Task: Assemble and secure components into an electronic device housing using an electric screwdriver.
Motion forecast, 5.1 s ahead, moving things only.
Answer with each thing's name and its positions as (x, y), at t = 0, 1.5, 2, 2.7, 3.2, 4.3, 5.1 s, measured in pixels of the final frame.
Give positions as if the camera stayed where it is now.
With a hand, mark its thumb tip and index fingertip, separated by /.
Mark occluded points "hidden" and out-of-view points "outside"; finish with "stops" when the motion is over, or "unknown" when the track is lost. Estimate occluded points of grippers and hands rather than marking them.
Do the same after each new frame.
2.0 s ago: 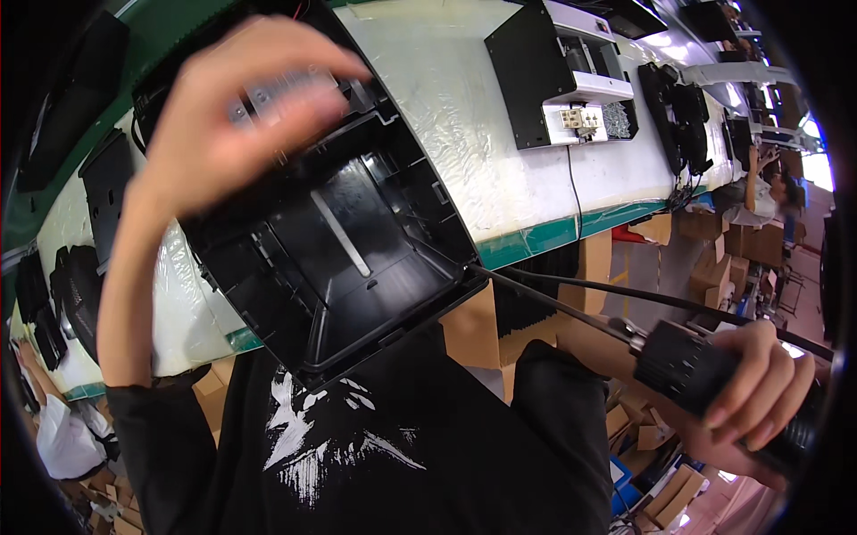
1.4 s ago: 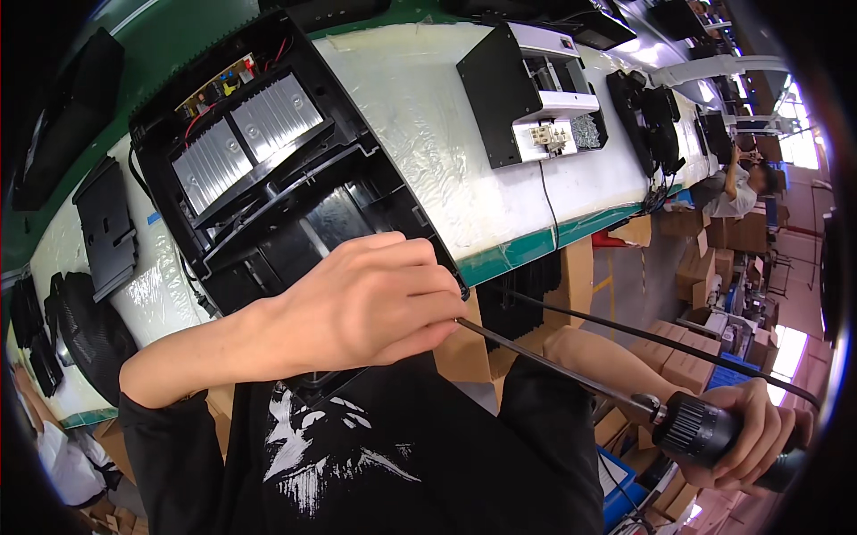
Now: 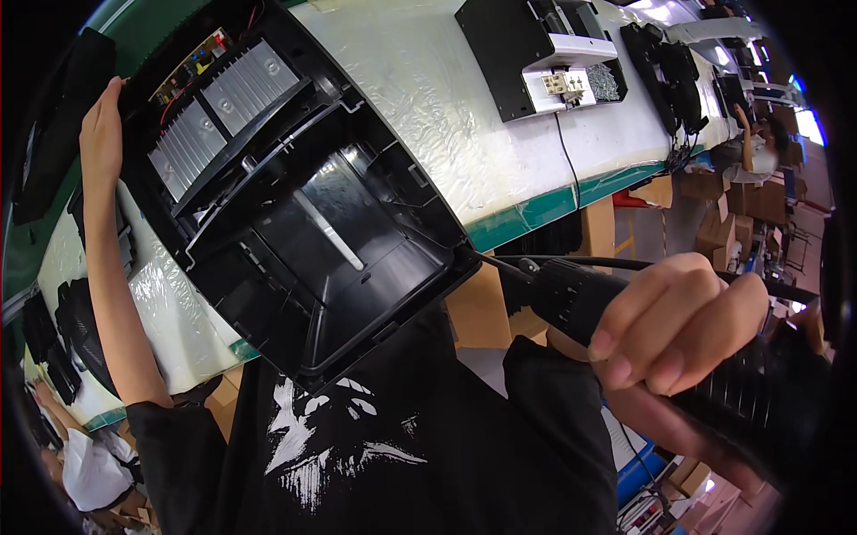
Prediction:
black electric screwdriver: (663, 341) (678, 362) (757, 236) (703, 6) (756, 455) (509, 504) (438, 501)
black device housing with heatsinks: (295, 194) (304, 182) (286, 162) (285, 167) (274, 185) hidden (301, 163)
left hand: (112, 85)/(120, 77) (122, 82)/(128, 83) (146, 185)/(105, 157) (210, 223)/(146, 192) (205, 215)/(153, 180) unknown
right hand: (675, 418)/(668, 395) (683, 498)/(774, 281) (796, 321)/(802, 210) unknown

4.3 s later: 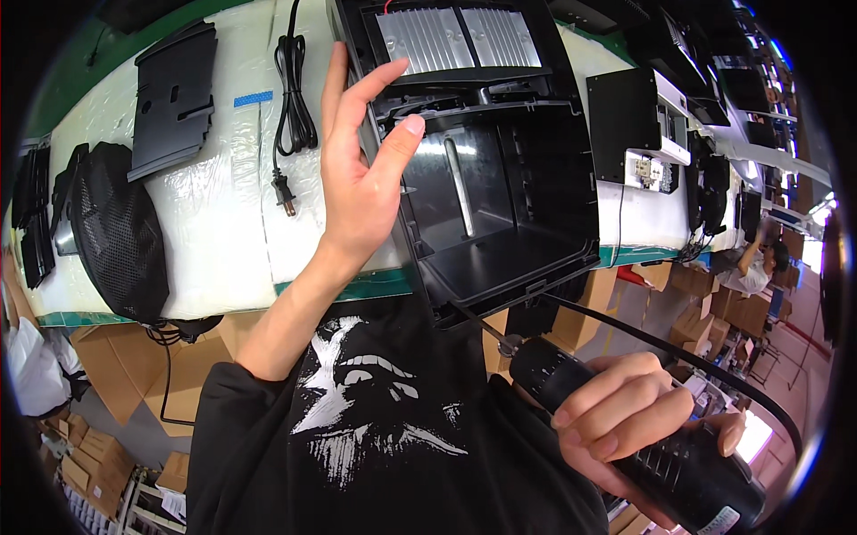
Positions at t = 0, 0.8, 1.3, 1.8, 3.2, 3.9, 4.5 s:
black electric screwdriver: (629, 435) (577, 439) (718, 409) (639, 209) hidden (651, 213) (651, 213)
black device housing with heatsinks: hidden (477, 130) (465, 122) (496, 107) hidden hidden hidden
black device housing with heatsinks: hidden hidden (676, 47) (676, 47) (669, 32) (772, 89) (648, 92)
right hand: (640, 495)/(642, 468) (583, 486)/(613, 464) (771, 438)/(792, 379) (663, 207)/(667, 215) (667, 73)/(680, 64) unknown

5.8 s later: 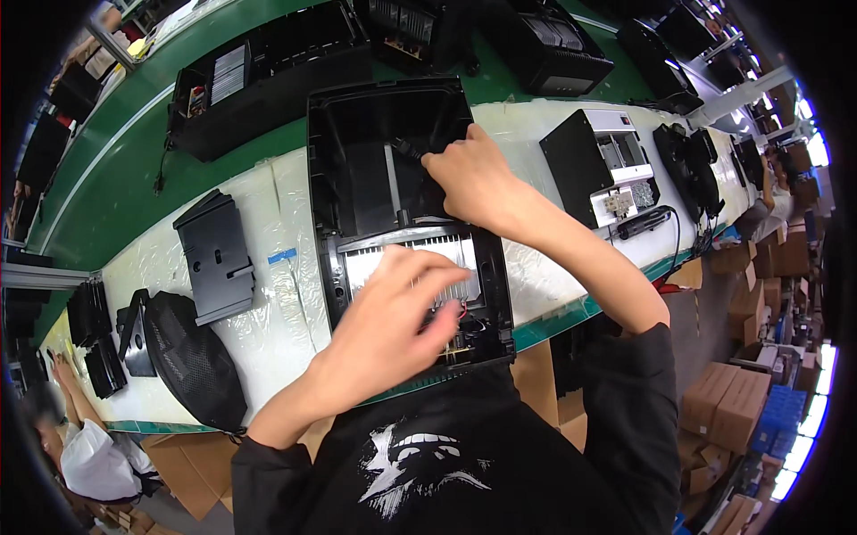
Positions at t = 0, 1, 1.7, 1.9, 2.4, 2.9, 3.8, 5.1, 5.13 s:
black plastic divider plate: (216, 254) (216, 254) (216, 254) (216, 254) (216, 254) (206, 216) (409, 140) (383, 207) (382, 205)
left hand: (450, 307)/(458, 273) (512, 360)/(499, 338) (481, 342)/(482, 339) (484, 343)/(486, 338) (331, 257)/(319, 234) (233, 252)/(187, 217) (334, 245)/(311, 198) (334, 267)/(310, 194) (330, 267)/(305, 195)
right hand: (456, 187)/(441, 169) (555, 356)/(576, 339) (524, 349)/(526, 339) (521, 349)/(523, 345) (533, 334)/(520, 322) (520, 267)/(522, 239) (497, 169)/(507, 162) (454, 202)/(458, 193) (452, 202)/(456, 192)

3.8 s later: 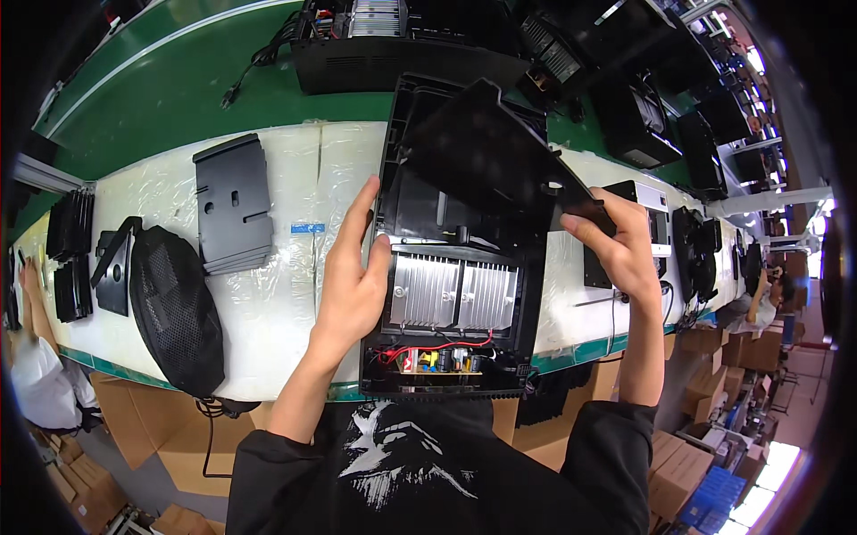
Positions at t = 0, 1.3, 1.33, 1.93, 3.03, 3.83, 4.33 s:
black electric screwdriver: (649, 294) (649, 294) (649, 294) (644, 298) (736, 361) (725, 270) (678, 519)
black plastic divider plate: (502, 163) (436, 212) (435, 209) (471, 219) stops
left hand: (384, 237)/(374, 181) (379, 261)/(380, 177) (375, 259)/(373, 177) (367, 306)/(361, 221) (358, 314)/(349, 239) (389, 301)/(385, 239) (379, 304)/(383, 245)
right hand: (570, 222)/(578, 217) (504, 230)/(508, 222) (501, 229)/(506, 220) (657, 286)/(668, 299) (751, 402)/(738, 338) (753, 265)/(727, 250) outside

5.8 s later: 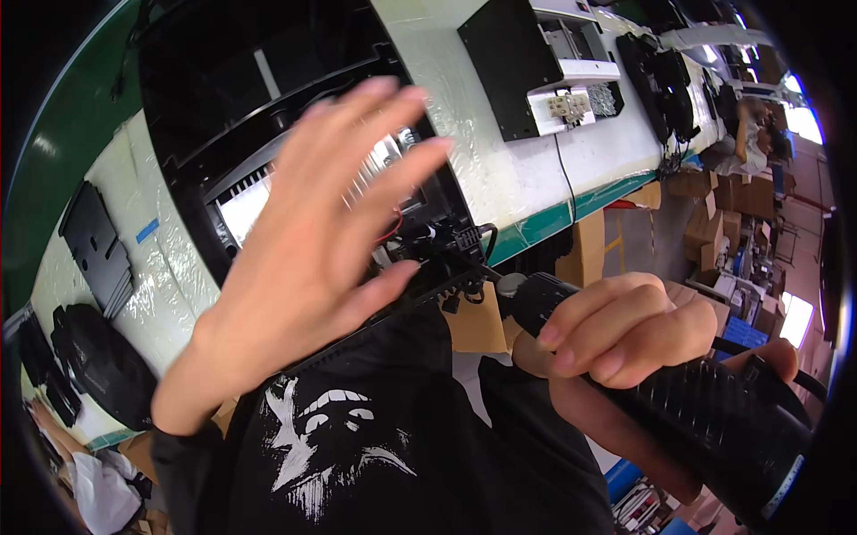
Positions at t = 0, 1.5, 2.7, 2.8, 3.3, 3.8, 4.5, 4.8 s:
black electric screwdriver: (656, 381) (632, 343) (744, 215) (746, 214) (704, 43) (768, 440) (389, 494) (375, 483)
black device housing with heatsinks: (308, 160) (310, 168) (299, 138) (300, 136) (280, 151) (256, 174) (224, 190) (217, 192)
left hand: (391, 254)/(431, 147) (429, 227)/(466, 200) (459, 217)/(467, 202) (459, 218)/(467, 203) (214, 161)/(244, 165) (237, 260)/(238, 276) stops
right hand: (634, 416)/(605, 375) (659, 479)/(774, 284) (761, 280)/(732, 178) (766, 268)/(734, 170) (733, 28)/(698, 22) unknown

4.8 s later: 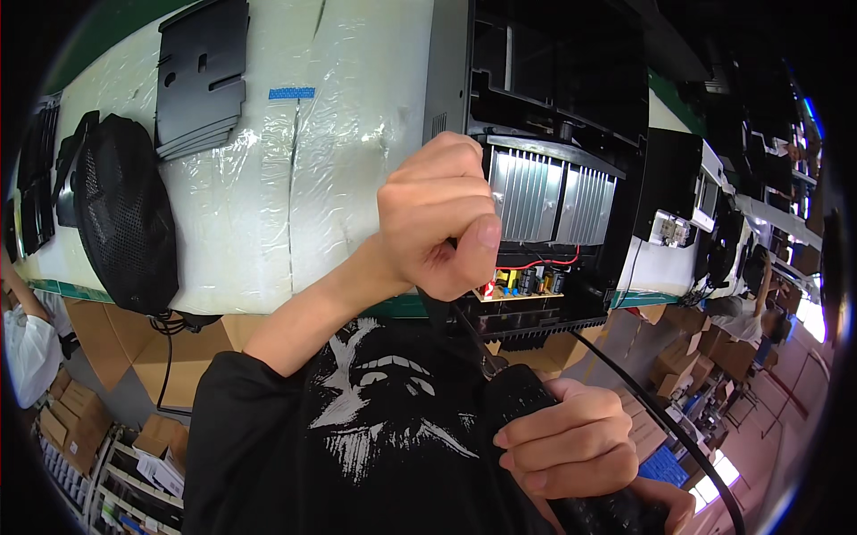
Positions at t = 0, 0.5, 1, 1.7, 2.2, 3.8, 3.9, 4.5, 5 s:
black electric screwdriver: (556, 455) (549, 451) (620, 472) (729, 385) (781, 272) (755, 288) (753, 290) (739, 287) (730, 287)
black device housing with heatsinks: (536, 158) (523, 149) (556, 148) (492, 174) hidden (514, 189) (514, 190) (506, 189) (505, 190)
left hand: (493, 223)/(467, 231) (489, 225)/(467, 236) (499, 212)/(522, 168) (372, 277)/(358, 141) unknown
right hand: (590, 495)/(536, 481) (547, 481)/(507, 456) (655, 528)/(631, 482) (721, 421)/(739, 355) (797, 290)/(776, 253) (770, 389)/(794, 252) (767, 382)/(796, 247) (765, 384)/(743, 265) (750, 393)/(795, 259)

